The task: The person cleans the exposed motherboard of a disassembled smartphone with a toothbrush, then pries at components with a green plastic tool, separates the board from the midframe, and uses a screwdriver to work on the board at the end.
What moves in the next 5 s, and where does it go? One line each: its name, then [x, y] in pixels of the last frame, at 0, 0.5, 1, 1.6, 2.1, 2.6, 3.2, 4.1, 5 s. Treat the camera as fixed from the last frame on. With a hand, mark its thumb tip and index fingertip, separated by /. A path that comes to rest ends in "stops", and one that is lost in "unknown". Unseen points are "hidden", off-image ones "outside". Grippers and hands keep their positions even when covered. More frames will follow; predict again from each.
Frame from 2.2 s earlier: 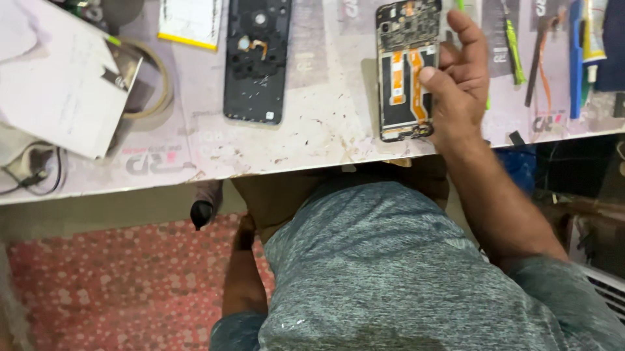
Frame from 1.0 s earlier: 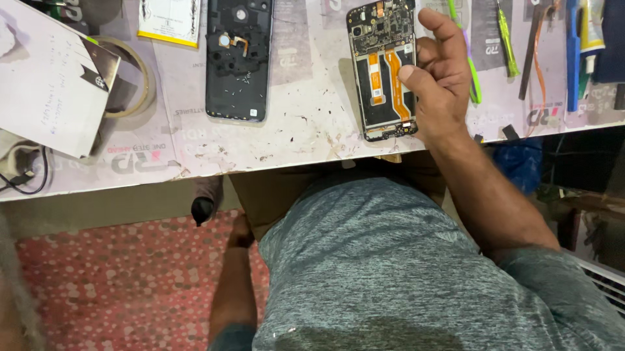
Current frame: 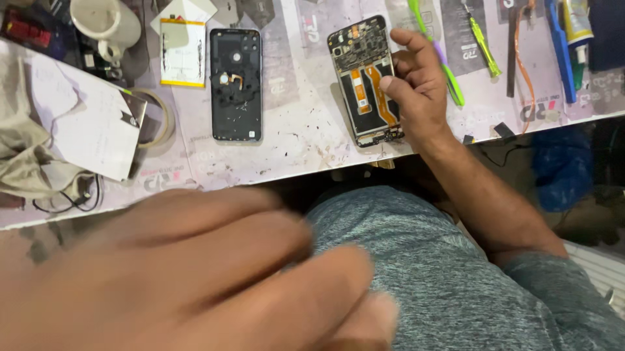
smartphone midframe with screen and orange flex cables: [366, 82] [374, 69] [367, 73] [367, 82] [367, 86] [369, 89] [371, 96] [375, 105] [375, 104]
phone motherboard: [358, 45] [372, 28] [367, 36] [367, 46] [369, 50] [373, 54] [377, 63] [384, 69] [384, 67]
left hand: [300, 284]/[288, 252] [359, 77]/[347, 24] [352, 79]/[362, 51] [348, 82]/[363, 60] [349, 83]/[362, 61] [352, 89]/[364, 69] [354, 100]/[369, 79] stops
right hand: [385, 83]/[395, 34] [392, 71]/[413, 24] [389, 69]/[384, 38] [385, 79]/[385, 49] [382, 85]/[384, 57] [383, 86]/[386, 62] [390, 76]/[386, 72] [398, 92]/[397, 78] [395, 89]/[391, 73]

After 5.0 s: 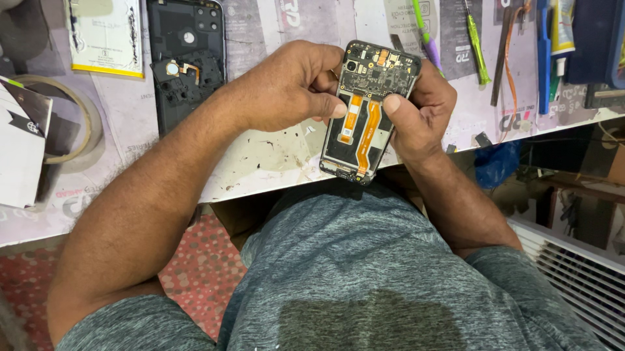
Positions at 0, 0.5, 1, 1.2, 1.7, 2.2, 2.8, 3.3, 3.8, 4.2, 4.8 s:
right hand: [393, 101]/[386, 78] [393, 102]/[387, 77] [393, 104]/[387, 77] [393, 106]/[388, 79] [394, 104]/[389, 79] [394, 107]/[389, 80] [393, 107]/[389, 80] [392, 107]/[384, 84] [389, 107]/[383, 89] stops

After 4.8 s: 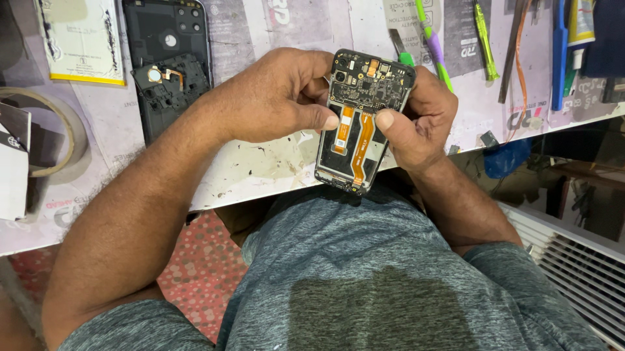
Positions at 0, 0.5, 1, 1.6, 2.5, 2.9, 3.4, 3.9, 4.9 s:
smartphone midframe with screen and orange flex cables: [359, 121] [359, 121] [360, 121] [359, 122] [359, 123] [358, 122] [356, 109] [369, 86] [326, 84]
phone motherboard: [370, 82] [369, 83] [369, 83] [368, 83] [367, 83] [367, 83] [366, 62] [378, 27] [311, 38]
left hand: [334, 122]/[350, 89] [334, 122]/[352, 88] [334, 123]/[348, 92] [334, 124]/[352, 91] [333, 124]/[350, 91] [334, 125]/[351, 94] [318, 61]/[324, 24] outside [100, 142]/[92, 151]
right hand: [385, 114]/[380, 94] [384, 114]/[378, 94] [384, 113]/[377, 92] [381, 114]/[375, 91] [380, 115]/[373, 89] [379, 114]/[373, 89] [389, 82]/[378, 71] [400, 52]/[387, 33] [335, 50]/[342, 8]

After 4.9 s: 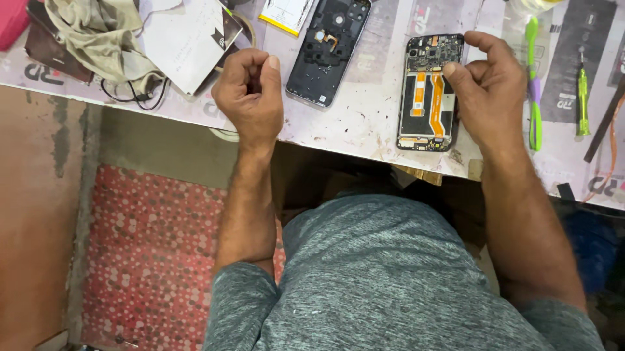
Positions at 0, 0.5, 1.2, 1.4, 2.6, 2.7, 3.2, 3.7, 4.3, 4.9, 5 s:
smartphone midframe with screen and orange flex cables: [430, 93] [429, 95] [428, 95] [429, 95] [428, 96] [428, 96] [428, 96] [427, 97] [448, 84] [430, 69] [430, 67]
phone motherboard: [434, 53] [433, 57] [431, 58] [431, 58] [430, 60] [431, 60] [431, 59] [428, 60] [446, 49] hidden hidden
left hand: [273, 58]/[266, 61] [304, 64]/[298, 32] [309, 52]/[327, 19] [311, 48]/[326, 33] [326, 68]/[336, 14] [320, 56]/[328, 1] [325, 41]/[312, 6] [337, 46]/[306, 10] [422, 89]/[423, 56] [409, 62]/[409, 47] [410, 61]/[408, 45]
right hand: [449, 66]/[466, 38] [449, 70]/[462, 44] [448, 70]/[461, 44] [447, 71]/[461, 42] [446, 71]/[460, 44] [446, 71]/[460, 43] [447, 71]/[459, 42] [446, 73]/[459, 47] [479, 58]/[485, 56] [450, 96]/[446, 75] [451, 97]/[447, 79]

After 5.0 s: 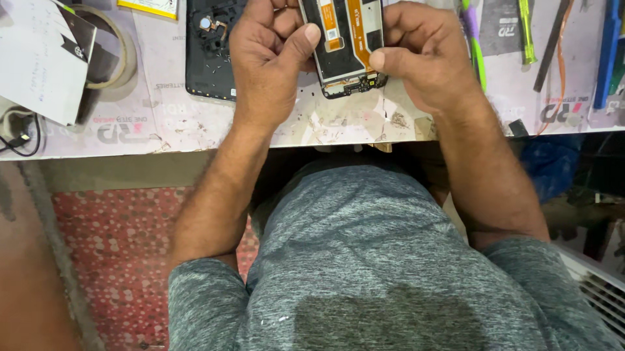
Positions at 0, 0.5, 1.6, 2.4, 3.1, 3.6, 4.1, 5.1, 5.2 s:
smartphone midframe with screen and orange flex cables: [341, 27] [340, 24] outside [407, 0] [319, 58] [314, 59] [313, 59] [326, 65] [328, 65]
phone motherboard: hidden hidden hidden outside outside outside outside [407, 16] [404, 24]
left hand: [314, 26]/[307, 5] [311, 26]/[308, 6] [377, 107]/[399, 24] [367, 89]/[359, 16] [309, 59]/[305, 24] [304, 61]/[301, 21] [304, 61]/[299, 29] [316, 65]/[313, 20] [317, 66]/[315, 22]
right hand: [374, 58]/[366, 36] [380, 54]/[370, 34] [423, 0]/[363, 23] outside/[366, 28] [379, 28]/[376, 12] [363, 22]/outside [365, 25]/outside [421, 19]/[421, 5] [421, 26]/[419, 28]

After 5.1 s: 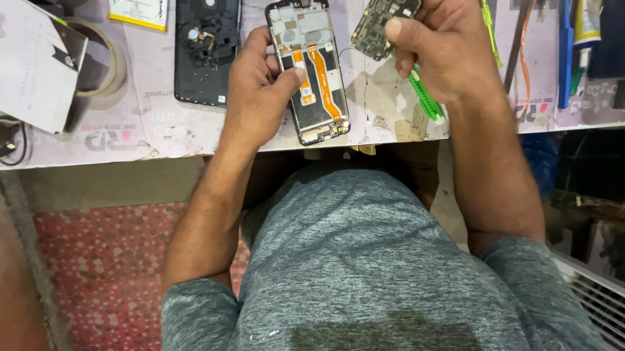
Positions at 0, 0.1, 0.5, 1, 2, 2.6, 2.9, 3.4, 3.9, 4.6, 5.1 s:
smartphone midframe with screen and orange flex cables: [309, 71] [310, 72] [315, 72] [317, 73] [321, 80] stops
phone motherboard: [382, 26] [380, 33] [375, 42] [378, 31] [338, 29] [332, 26] [330, 32] [330, 39] [329, 40] [328, 38] [312, 1]
green utility knife: [418, 86] [418, 86] [418, 86] [418, 86] [418, 86] [409, 51] [410, 70] [399, 69] [393, 74] [390, 74] [413, 63]
left hand: [299, 72]/[295, 31] [301, 73]/[297, 32] [305, 69]/[302, 34] [306, 69]/[302, 35] [344, 31]/[346, 6] [335, 31]/[338, 2] [329, 33]/[334, 8] [330, 40]/[338, 15] [329, 40]/[338, 14] [331, 38]/[338, 14] [313, 0]/outside
right hand: [394, 27]/[393, 15] [394, 34]/[392, 35] [386, 53]/[384, 27] [391, 37]/[392, 20] [377, 27]/[397, 4] [404, 53]/[416, 43] [412, 82]/[405, 49] [398, 91]/[403, 58] [393, 97]/[396, 66] [395, 93]/[386, 68] [409, 79]/[419, 54]

